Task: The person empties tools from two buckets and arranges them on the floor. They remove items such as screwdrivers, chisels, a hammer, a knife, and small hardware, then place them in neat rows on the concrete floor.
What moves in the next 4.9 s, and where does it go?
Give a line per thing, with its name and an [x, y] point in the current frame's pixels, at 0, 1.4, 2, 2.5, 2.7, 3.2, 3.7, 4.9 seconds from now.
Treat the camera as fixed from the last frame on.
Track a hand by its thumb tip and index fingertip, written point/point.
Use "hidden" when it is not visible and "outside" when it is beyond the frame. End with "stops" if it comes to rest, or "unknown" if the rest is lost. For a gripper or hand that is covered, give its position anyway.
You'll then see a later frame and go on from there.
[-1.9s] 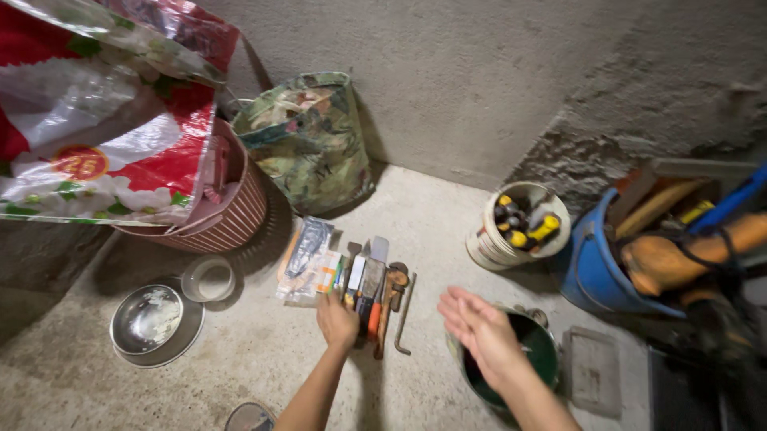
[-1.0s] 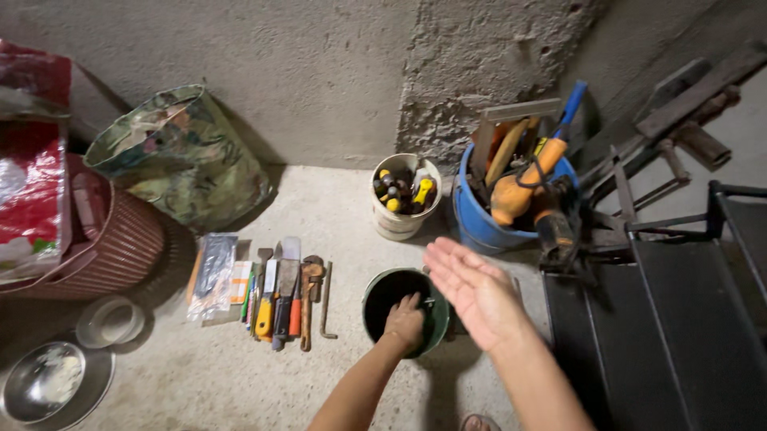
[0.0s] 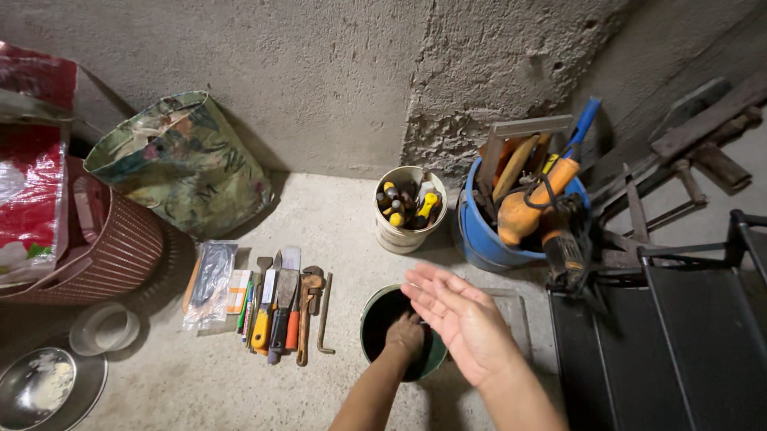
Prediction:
short thin steel rod: hidden [382, 284] [345, 345] [331, 308] [339, 301] [344, 295] stops
long bent steel rod: hidden [391, 284] [384, 278] [380, 297] [378, 300] [382, 306] [389, 291] [337, 306]
left hand: [421, 340]/[422, 329] [390, 312]/[368, 286] [334, 324]/[329, 309] [338, 331]/[332, 317] [340, 320]/[336, 309] [344, 318]/[338, 307] [377, 317]/[378, 313] [334, 331]/[332, 336]
right hand: [436, 283]/[418, 269] [401, 306]/[396, 310] [389, 300]/[385, 301] [375, 297]/[370, 298] [375, 301]/[370, 303] [379, 308]/[374, 308] [382, 290]/[381, 291] [383, 296]/[384, 284]

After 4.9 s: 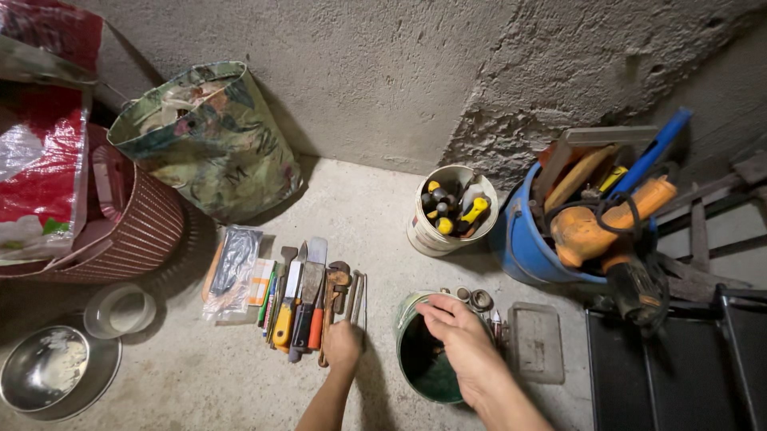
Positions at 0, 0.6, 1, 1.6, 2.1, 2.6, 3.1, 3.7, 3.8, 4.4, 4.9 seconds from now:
rusty metal bit: hidden hidden hidden hidden hidden [382, 308] [364, 310] stops
left hand: [354, 332]/[351, 336] [360, 348]/[359, 333] [398, 323]/[402, 313] [419, 343]/[424, 328] [425, 346]/[424, 339] [386, 329]/[386, 319] [354, 333]/[346, 324] [345, 321]/[344, 316] [346, 317]/[346, 310] [445, 354]/[451, 345] [437, 346]/[436, 333]
right hand: [431, 317]/[428, 300] [466, 306]/[460, 292] [489, 311]/[483, 294] [505, 316]/[495, 297] [487, 311]/[483, 292] [458, 295]/[454, 285] [440, 296]/[440, 286] [456, 297]/[453, 288] [462, 296]/[457, 286] [497, 298]/[475, 285] [524, 310]/[495, 296]

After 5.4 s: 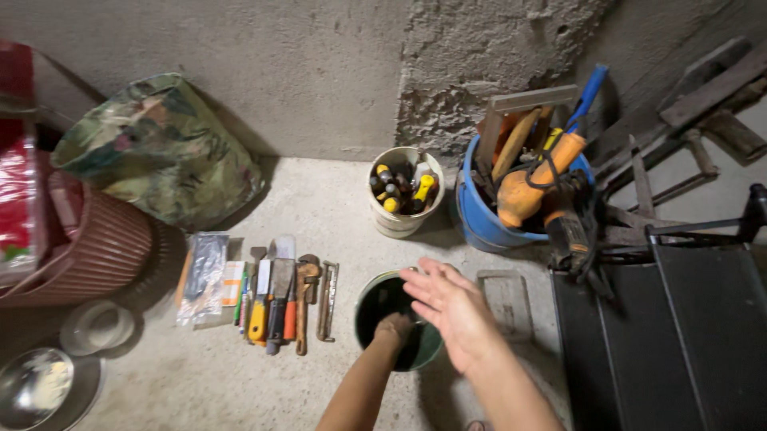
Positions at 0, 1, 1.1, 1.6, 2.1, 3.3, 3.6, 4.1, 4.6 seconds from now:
small orange and black hand tool: hidden [347, 294] [343, 288] [296, 300] [250, 299] [248, 305] stops
left hand: [414, 329]/[413, 323] [340, 287]/[351, 293] [324, 281]/[336, 288] [303, 294]/[304, 293] [255, 316]/[248, 310] [377, 296]/[387, 268] [404, 312]/[405, 310] [409, 326]/[405, 323] [423, 327]/[410, 322]
right hand: [436, 268]/[420, 262] [360, 298]/[358, 284] [353, 297]/[355, 286] [311, 290]/[309, 289] [320, 271]/[299, 277] [450, 249]/[416, 240] [477, 256]/[443, 251] [482, 254]/[447, 253] [473, 253]/[443, 253]

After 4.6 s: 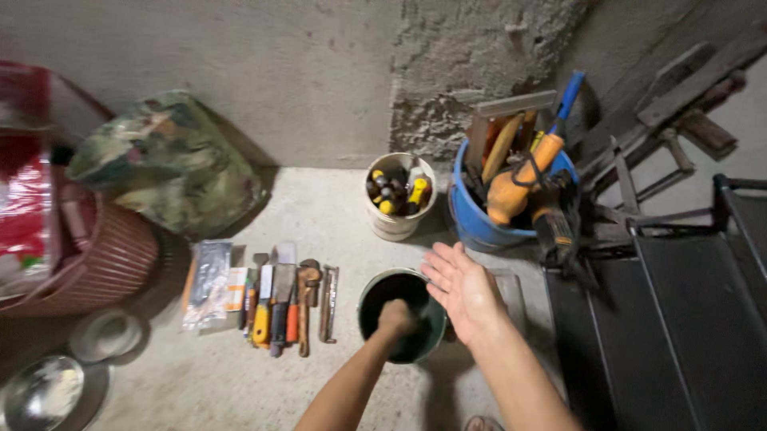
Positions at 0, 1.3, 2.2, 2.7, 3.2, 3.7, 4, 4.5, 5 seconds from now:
green plastic bucket: [401, 315] [401, 315] [401, 315] [394, 320] [319, 232] [313, 195] [321, 185] [315, 191] [315, 191]
left hand: [419, 323]/[407, 318] [291, 305]/[293, 299] [322, 300]/[307, 285] [370, 339]/[358, 311] [303, 255]/[296, 252] [300, 215]/[299, 209] [307, 204]/[302, 196] [313, 213]/[305, 223] [307, 298]/[307, 281]
right hand: [460, 243]/[434, 246] [327, 279]/[333, 275] [390, 246]/[373, 252] [427, 239]/[393, 241] [422, 238]/[386, 244] [428, 238]/[389, 246] [423, 242]/[385, 252] [435, 237]/[398, 243] [468, 228]/[428, 229]

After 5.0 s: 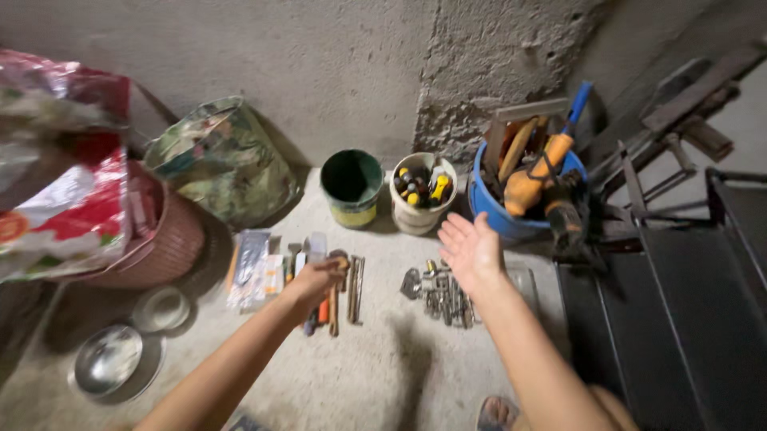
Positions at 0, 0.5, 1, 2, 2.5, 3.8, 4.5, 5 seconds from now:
left hand: [342, 275]/[340, 264] [312, 294]/[316, 277] [332, 303]/[337, 284] [299, 306]/[322, 270] [312, 291]/[334, 253] [311, 297]/[330, 266] [300, 298]/[324, 267] [298, 297]/[326, 266]
right hand: [483, 215]/[448, 219] [442, 274]/[429, 266] [433, 283]/[426, 271] [422, 312]/[421, 280] [409, 314]/[397, 290] [413, 279]/[409, 258] [410, 227]/[426, 207] [407, 228]/[423, 203]

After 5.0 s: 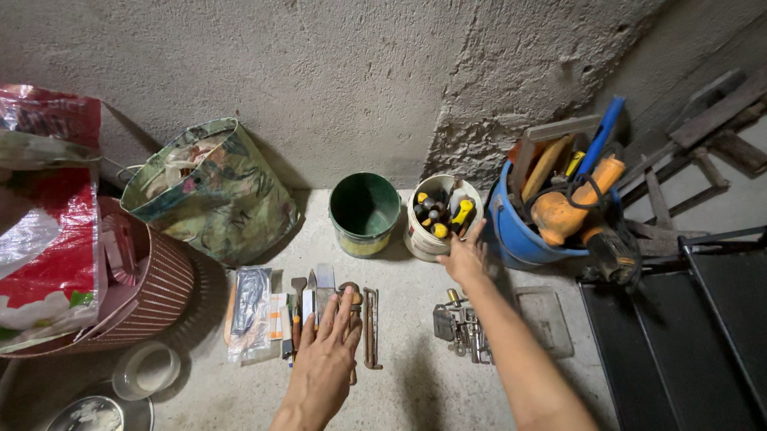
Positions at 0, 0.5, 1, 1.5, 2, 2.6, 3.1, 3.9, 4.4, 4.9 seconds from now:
black and yellow screwdriver: [440, 230] [443, 231] [470, 262] [429, 350] [392, 360] [386, 339] [388, 344] [406, 278] stops
yellow-handled tool: [463, 212] [463, 212] [463, 212] [463, 212] [463, 212] [463, 212] [463, 212] [463, 212] [458, 210] [446, 215]
left hand: [331, 358]/[360, 316] [343, 362]/[358, 301] [379, 343]/[380, 312] [431, 347]/[446, 360] [401, 392]/[399, 385] [387, 356]/[383, 360] [388, 366]/[379, 358] [465, 233]/[461, 214] [461, 228]/[469, 216] [458, 218]/[448, 212]
right hand: [436, 256]/[452, 227] [435, 237]/[441, 221] [468, 269]/[477, 251] [445, 406]/[451, 381] [482, 343]/[463, 305] [485, 322]/[471, 278] [481, 319]/[465, 277] [519, 308]/[500, 259] [529, 307]/[508, 257] [504, 304]/[502, 259]

